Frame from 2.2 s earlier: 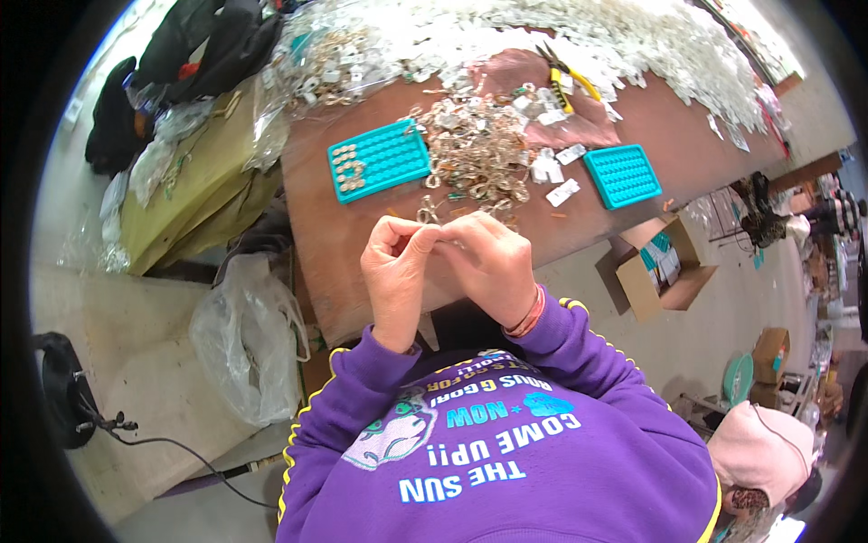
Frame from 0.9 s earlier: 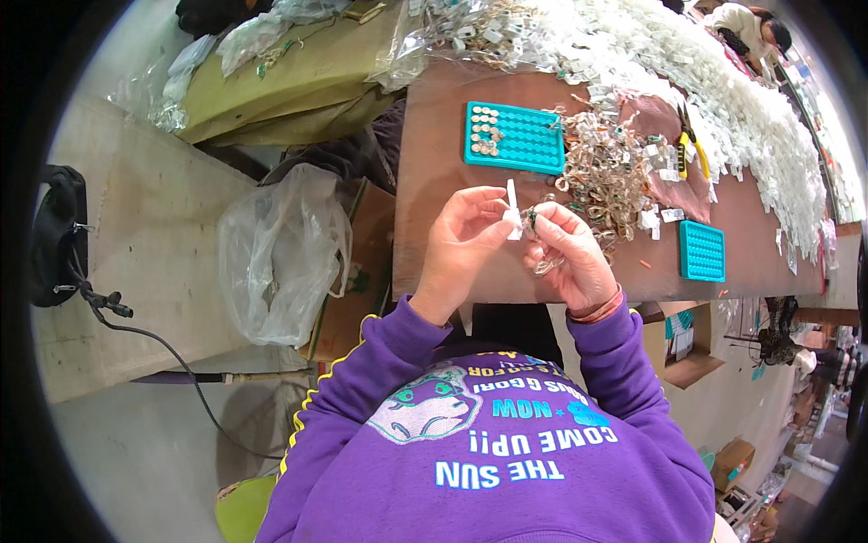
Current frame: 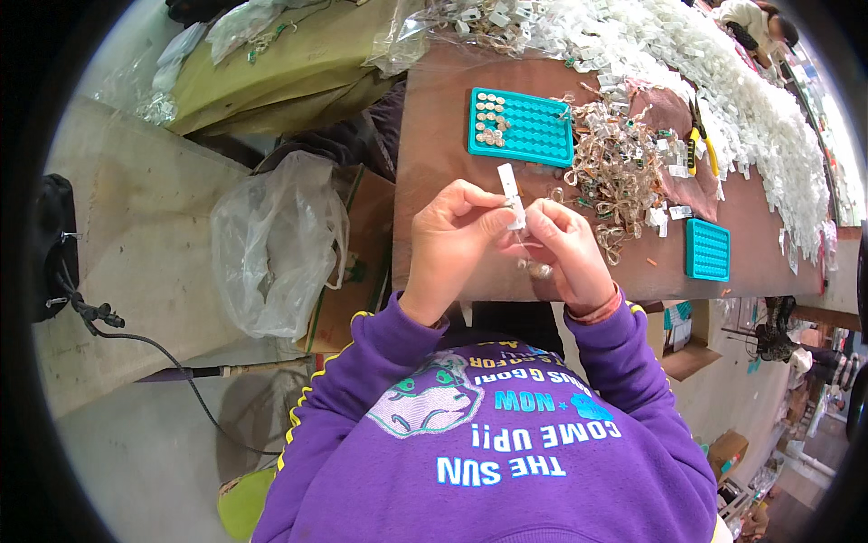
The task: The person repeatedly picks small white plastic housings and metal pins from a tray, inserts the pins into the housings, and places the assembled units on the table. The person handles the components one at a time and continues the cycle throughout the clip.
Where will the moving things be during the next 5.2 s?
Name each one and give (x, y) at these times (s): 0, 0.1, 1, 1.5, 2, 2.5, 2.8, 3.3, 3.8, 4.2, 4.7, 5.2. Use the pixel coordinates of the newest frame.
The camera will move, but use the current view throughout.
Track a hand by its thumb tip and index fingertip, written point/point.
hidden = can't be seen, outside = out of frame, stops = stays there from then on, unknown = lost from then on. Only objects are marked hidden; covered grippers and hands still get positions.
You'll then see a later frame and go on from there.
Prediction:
white plastic housing with hinged lid: (513, 200) (507, 197) (504, 197) (466, 138) (468, 135) (477, 135) (492, 143) (501, 151) (486, 136) (483, 140) (492, 146) (495, 153)
LED wire with small circuit board: (533, 262) (527, 258) (516, 253) (493, 190) (482, 199) (490, 199) (494, 199) (495, 206) (492, 205) (492, 200) (493, 203) (490, 210)
left hand: (511, 219)/(502, 208) (506, 213)/(495, 207) (496, 202)/(489, 202) (459, 140)/(464, 137) (460, 142)/(463, 139) (466, 143)/(473, 136) (481, 149)/(484, 142) (487, 151)/(490, 148) (477, 147)/(483, 142) (469, 146)/(476, 142) (481, 149)/(484, 145) (482, 155)/(484, 152)
right hand: (522, 221)/(517, 229) (520, 231)/(515, 231) (515, 234)/(518, 232) (524, 109)/(522, 98) (505, 95)/(508, 94) (511, 108)/(513, 99) (502, 150)/(504, 144) (512, 153)/(509, 144) (505, 173)/(491, 152) (505, 113)/(509, 113) (513, 141)/(515, 134) (512, 165)/(507, 150)

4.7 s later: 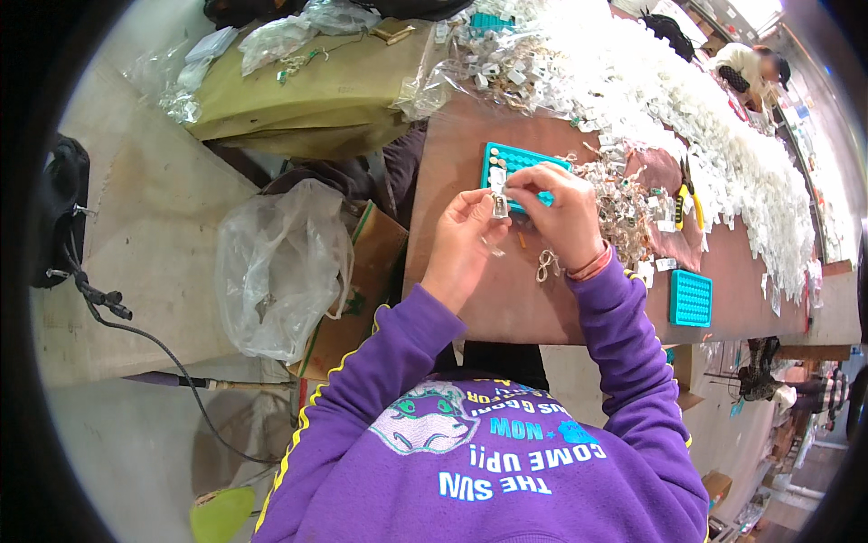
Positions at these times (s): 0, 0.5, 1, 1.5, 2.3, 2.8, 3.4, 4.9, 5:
white plastic housing with hinged lid: (498, 195) (500, 202) (530, 226) (522, 237) (497, 240) (498, 240) (493, 236) (516, 251) (517, 250)
LED wire with small circuit board: (492, 247) (490, 254) (504, 275) (510, 281) (496, 281) (497, 282) (495, 280) (502, 293) (501, 292)
left hand: (486, 197)/(488, 193) (487, 202)/(488, 200) (514, 219)/(523, 211) (501, 225)/(522, 217) (485, 235)/(492, 222) (489, 240)/(494, 226) (479, 239)/(488, 221) (503, 242)/(516, 234) (504, 241)/(515, 232)
right hand: (516, 192)/(518, 186) (513, 214)/(510, 200) (534, 211)/(530, 203) (526, 254)/(530, 228) (559, 234)/(554, 225) (539, 220)/(537, 214) (542, 233)/(536, 230) (526, 252)/(530, 245) (533, 248)/(537, 244)

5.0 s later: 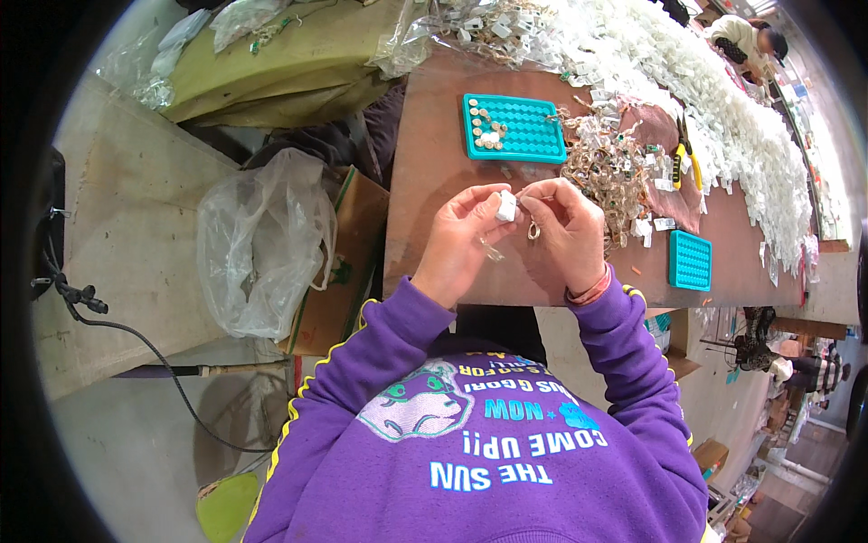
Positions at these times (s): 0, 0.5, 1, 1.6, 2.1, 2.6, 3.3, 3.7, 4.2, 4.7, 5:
LED wire with small circuit board: hidden hidden hidden hidden hidden (561, 198) (546, 250) (538, 266) (556, 233) (559, 249) (645, 277)
left hand: (491, 197)/(504, 187) (492, 199)/(505, 192) (537, 97)/(561, 81) (560, 93)/(559, 82) (563, 144)/(568, 140) (548, 190)/(553, 175) (548, 196)/(559, 196) (559, 217)/(565, 215) (547, 222)/(550, 205) (552, 252)/(553, 238) (634, 248)/(655, 238)
right hand: (524, 203)/(527, 199) (521, 207)/(522, 201) (575, 237)/(576, 232) (593, 255)/(593, 249) (609, 204)/(632, 176) (574, 191)/(572, 182) (557, 227)/(562, 216) (559, 239)/(564, 232) (555, 234)/(564, 221) (560, 259)/(564, 253) (646, 279)/(651, 273)

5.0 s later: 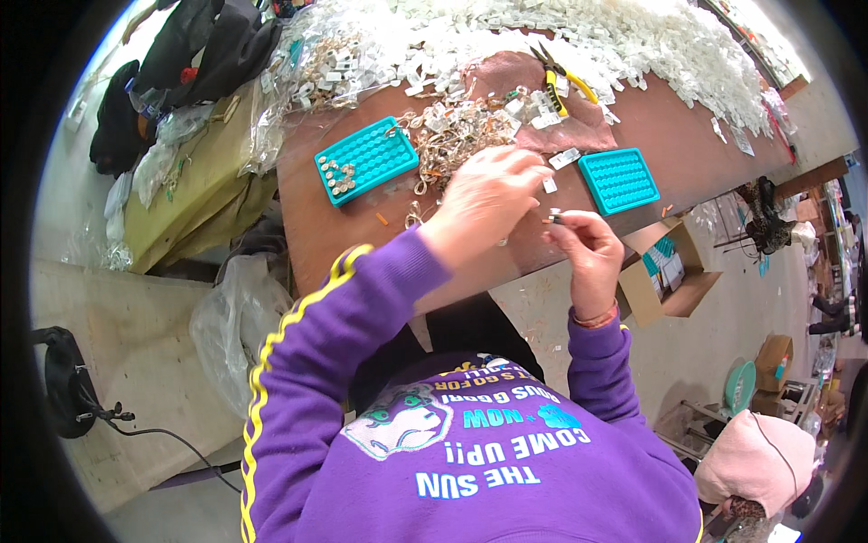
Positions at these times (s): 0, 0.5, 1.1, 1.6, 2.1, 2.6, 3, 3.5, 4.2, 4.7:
LED wire with small circuit board: (552, 225) (582, 236) (449, 241) (404, 248) (406, 251) (403, 263) (415, 316) (396, 265) (394, 272) (377, 257)
white plastic housing with hinged lid: (564, 157) (548, 121) (373, 224) (360, 233) (377, 227) (365, 229) (380, 246) (362, 234) (352, 240) (335, 222)
bunch of white plastic housings: (548, 182) (483, 205) (395, 240) (384, 241) (387, 231) (389, 223) (396, 231) (389, 223) stops
left hand: (528, 202)/(544, 180) (534, 162)/(549, 155) (384, 224)/(370, 216) (369, 237)/(362, 204) (372, 241)/(377, 233) (375, 251)/(364, 238) (393, 275)/(384, 260) (380, 247)/(363, 247) (363, 244)/(358, 246) (331, 229)/(340, 224)
right hand: (554, 226)/(557, 218) (582, 234)/(588, 228) (445, 232)/(447, 220) (394, 228)/(388, 220) (398, 223)/(388, 217) (389, 246)/(382, 244) (394, 274)/(400, 253) (396, 256)/(400, 256) (392, 260)/(393, 261) (384, 231)/(379, 218)

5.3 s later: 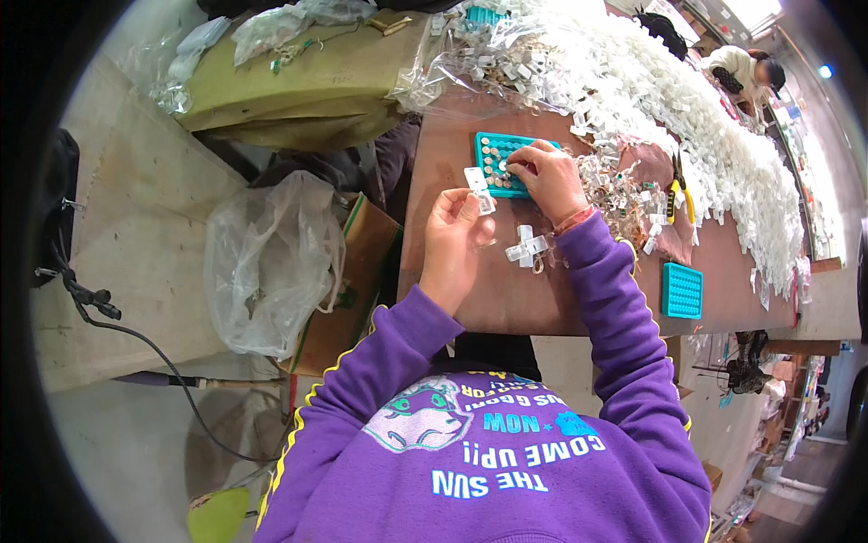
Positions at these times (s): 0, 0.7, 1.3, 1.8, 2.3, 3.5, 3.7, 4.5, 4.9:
LED wire with small circuit board: (488, 240) (494, 236) (501, 242) (496, 244) (495, 244) (493, 251) (493, 243) (496, 247) (498, 256)
white plastic housing with hinged lid: (480, 191) (479, 189) (489, 190) (491, 191) (492, 191) (499, 199) (486, 192) (490, 193) (500, 211)
left hand: (471, 193)/(473, 193) (470, 193)/(471, 192) (475, 195)/(483, 190) (475, 195)/(484, 191) (475, 196)/(484, 191) (481, 200)/(485, 199) (469, 194)/(476, 192) (478, 198)/(481, 195) (488, 206)/(491, 202)
right hand: (511, 166)/(513, 161) (514, 154)/(509, 149) (531, 156)/(528, 150) (526, 156)/(523, 149) (522, 157)/(517, 147) (509, 214)/(497, 197) (515, 202)/(503, 178) (517, 169)/(511, 163) (518, 205)/(504, 193)

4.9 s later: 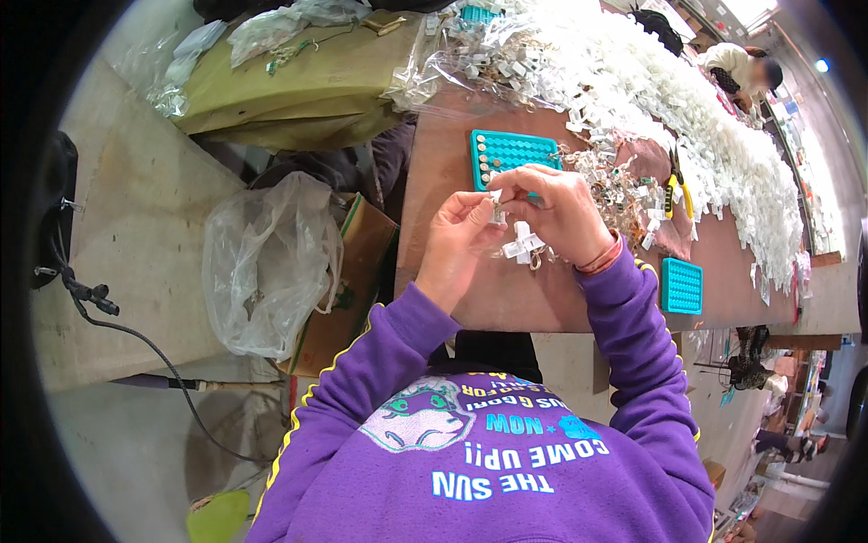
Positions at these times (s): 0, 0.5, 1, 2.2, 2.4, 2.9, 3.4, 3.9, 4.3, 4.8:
LED wire with small circuit board: (495, 252) (493, 253) hidden (493, 261) (486, 261) (485, 262) (490, 262) (490, 260) (470, 250) hidden
white plastic housing with hinged lid: (496, 208) (492, 196) (512, 227) (487, 227) (485, 224) (488, 227) (488, 227) (482, 223) (459, 214) (433, 208)
left hand: (484, 202)/(487, 198) (476, 199)/(484, 193) (493, 212)/(517, 206) (475, 226)/(481, 211) (474, 228)/(477, 213) (477, 228)/(480, 214) (475, 226)/(481, 213) (466, 220)/(475, 209) (446, 218)/(452, 201) (423, 209)/(436, 195)
right hand: (513, 200)/(500, 189) (513, 208)/(517, 167) (520, 238)/(518, 207) (540, 211)/(541, 203) (513, 211)/(521, 210) (526, 204)/(526, 203) (520, 207)/(519, 204) (523, 215)/(526, 215) (508, 230)/(511, 227) (462, 217)/(470, 217)

